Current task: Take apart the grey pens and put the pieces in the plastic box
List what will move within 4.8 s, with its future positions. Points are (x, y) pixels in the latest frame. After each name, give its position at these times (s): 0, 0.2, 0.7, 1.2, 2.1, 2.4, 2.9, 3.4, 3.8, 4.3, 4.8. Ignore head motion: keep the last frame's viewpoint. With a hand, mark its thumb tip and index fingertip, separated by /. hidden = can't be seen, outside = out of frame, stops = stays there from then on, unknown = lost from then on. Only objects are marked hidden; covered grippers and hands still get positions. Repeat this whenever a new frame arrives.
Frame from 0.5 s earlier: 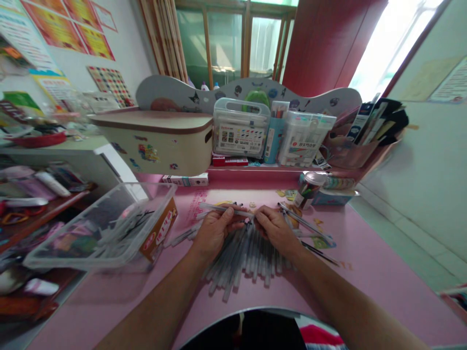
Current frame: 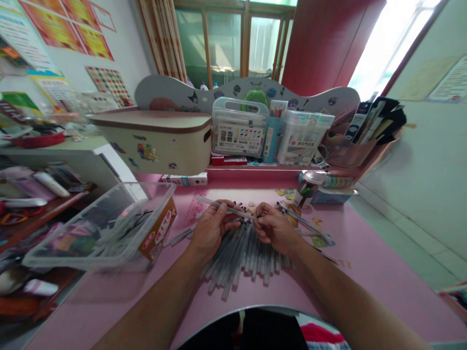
grey pen: (224, 207) (223, 207) (213, 203) (204, 201) (235, 207) (234, 213) (233, 215) (232, 214) (232, 215) (224, 212) (231, 223)
thin black pen refill: hidden hidden (242, 227) (251, 234) (254, 203) (249, 207) (250, 213) (248, 218) (248, 217) (256, 207) (264, 200)
left hand: (230, 203)/(231, 206) (228, 202)/(230, 205) (218, 198)/(214, 194) (210, 197)/(195, 186) (233, 215)/(244, 208) (242, 217)/(243, 215) (245, 218)/(242, 218) (244, 217)/(242, 222) (245, 217)/(244, 220) (228, 204)/(230, 208) (235, 212)/(240, 206)
right hand: (257, 222)/(259, 215) (258, 219)/(257, 215) (261, 240)/(254, 238) (263, 242)/(271, 251) (255, 217)/(256, 221) (254, 224)/(252, 223) (247, 225)/(245, 228) (247, 226)/(245, 235) (245, 226)/(242, 235) (259, 216)/(252, 216) (261, 210)/(260, 209)

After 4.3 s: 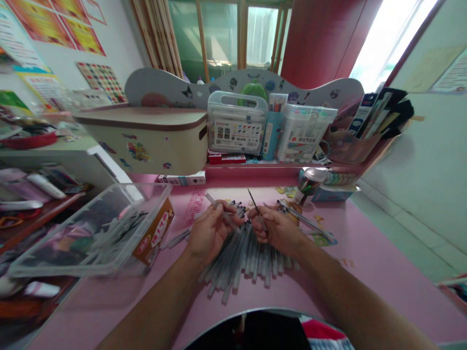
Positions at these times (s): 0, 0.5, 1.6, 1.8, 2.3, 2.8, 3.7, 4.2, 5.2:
grey pen: (223, 213) (231, 224) (242, 233) (237, 229) (107, 175) hidden hidden hidden hidden
thin black pen refill: (256, 207) (264, 200) (247, 223) (243, 230) (112, 169) hidden hidden hidden hidden
pile of grey pens: (245, 255) (245, 255) (245, 255) (245, 255) (245, 255) (245, 255) (242, 246) (243, 243) (231, 244)
left hand: (227, 204)/(229, 208) (234, 212)/(240, 206) (243, 219)/(245, 210) (241, 219)/(242, 214) (143, 203)/(145, 186) (137, 212)/(142, 200) (215, 287)/(217, 277) (232, 296)/(253, 287) (217, 207)/(220, 197)
right hand: (259, 216)/(252, 217) (261, 210)/(260, 209) (253, 226)/(236, 215) (268, 214)/(257, 202) (273, 207)/(264, 199) (272, 209)/(263, 203) (273, 208)/(265, 200) (272, 210)/(263, 202) (234, 248)/(231, 243)

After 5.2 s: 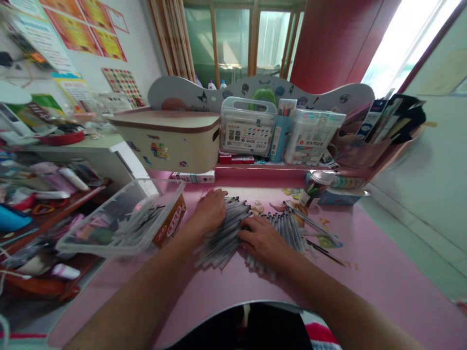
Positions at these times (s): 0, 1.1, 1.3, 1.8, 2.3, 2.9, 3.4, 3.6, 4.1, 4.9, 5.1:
grey pen: hidden hidden hidden hidden hidden (244, 197) (244, 205) stops
pile of grey pens: (238, 239) (238, 237) (239, 236) (240, 238) (240, 233) (248, 241) stops
left hand: (225, 204)/(228, 195) (238, 206)/(240, 200) (238, 204)/(239, 198) (242, 215)/(240, 213) (227, 254)/(227, 253) (255, 203)/(255, 203) (254, 208)/(257, 212) (255, 210)/(257, 215) (256, 215)/(259, 220) (256, 211)/(257, 215) (255, 210)/(257, 213)
right hand: (240, 244)/(238, 239) (242, 245)/(242, 237) (242, 244)/(242, 236) (244, 241)/(244, 233) (244, 241)/(243, 233) (257, 215)/(251, 213) (257, 219)/(250, 220) (255, 219)/(246, 222) (254, 221)/(246, 230) (257, 218)/(246, 221) (257, 218)/(247, 213)

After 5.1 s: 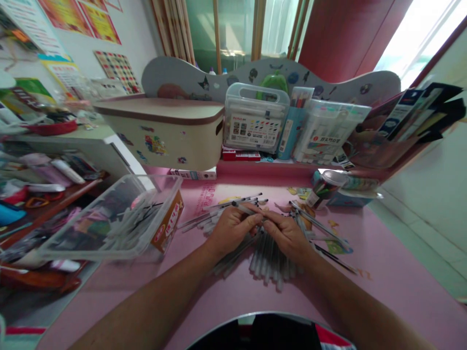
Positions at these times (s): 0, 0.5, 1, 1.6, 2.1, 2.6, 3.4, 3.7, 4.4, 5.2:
grey pen: (247, 209) (252, 214) (254, 205) (247, 207) (246, 206) (247, 206) (242, 203) (216, 196) (253, 227) (240, 194)
thin black pen refill: hidden hidden hidden hidden hidden hidden hidden hidden (256, 246) (234, 196)
left hand: (262, 214)/(264, 217) (266, 223)/(265, 212) (262, 223)/(268, 208) (258, 203)/(263, 207) (256, 203)/(261, 207) (257, 203)/(261, 207) (247, 196)/(253, 203) (228, 189)/(229, 189) (258, 215)/(265, 213) (248, 192)/(254, 201)
right hand: (263, 222)/(252, 216) (276, 208)/(271, 218) (277, 206)/(280, 223) (275, 207)/(275, 223) (271, 211)/(274, 219) (273, 210)/(271, 217) (269, 217)/(271, 221) unknown

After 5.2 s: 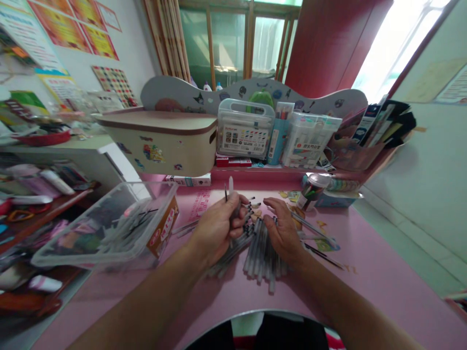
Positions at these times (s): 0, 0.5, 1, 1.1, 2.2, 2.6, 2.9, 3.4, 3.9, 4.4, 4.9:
grey pen: hidden hidden hidden hidden hidden (242, 204) (241, 210) (240, 211) (240, 212) (237, 210) (239, 214)
right hand: (267, 215)/(263, 202) (268, 214)/(263, 202) (268, 213)/(263, 202) (267, 214)/(262, 203) (265, 215)/(261, 205) (256, 221)/(251, 219) (255, 225)/(249, 227) (253, 225)/(241, 228) (252, 224)/(247, 234) (251, 226)/(246, 231) (264, 213)/(259, 215)

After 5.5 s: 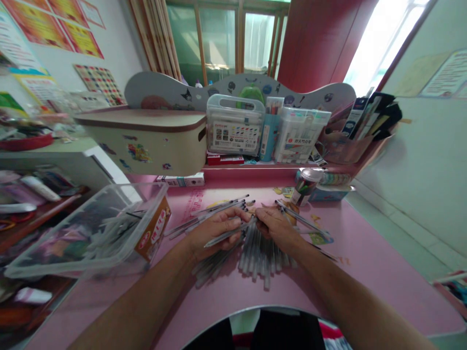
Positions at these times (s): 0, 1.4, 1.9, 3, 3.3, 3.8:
grey pen: (226, 234) (229, 207) (230, 208) (217, 203) (189, 200) (227, 220)
thin black pen refill: hidden hidden hidden hidden (241, 203) (219, 218)
left hand: (243, 220)/(246, 221) (233, 202)/(237, 205) (234, 203)/(237, 205) (215, 194)/(222, 201) (186, 186)/(192, 191) (228, 208)/(231, 216)
right hand: (255, 208)/(257, 224) (253, 212)/(255, 213) (255, 209)/(253, 215) (256, 226)/(259, 224) (266, 215)/(272, 217) (260, 230)/(254, 217)

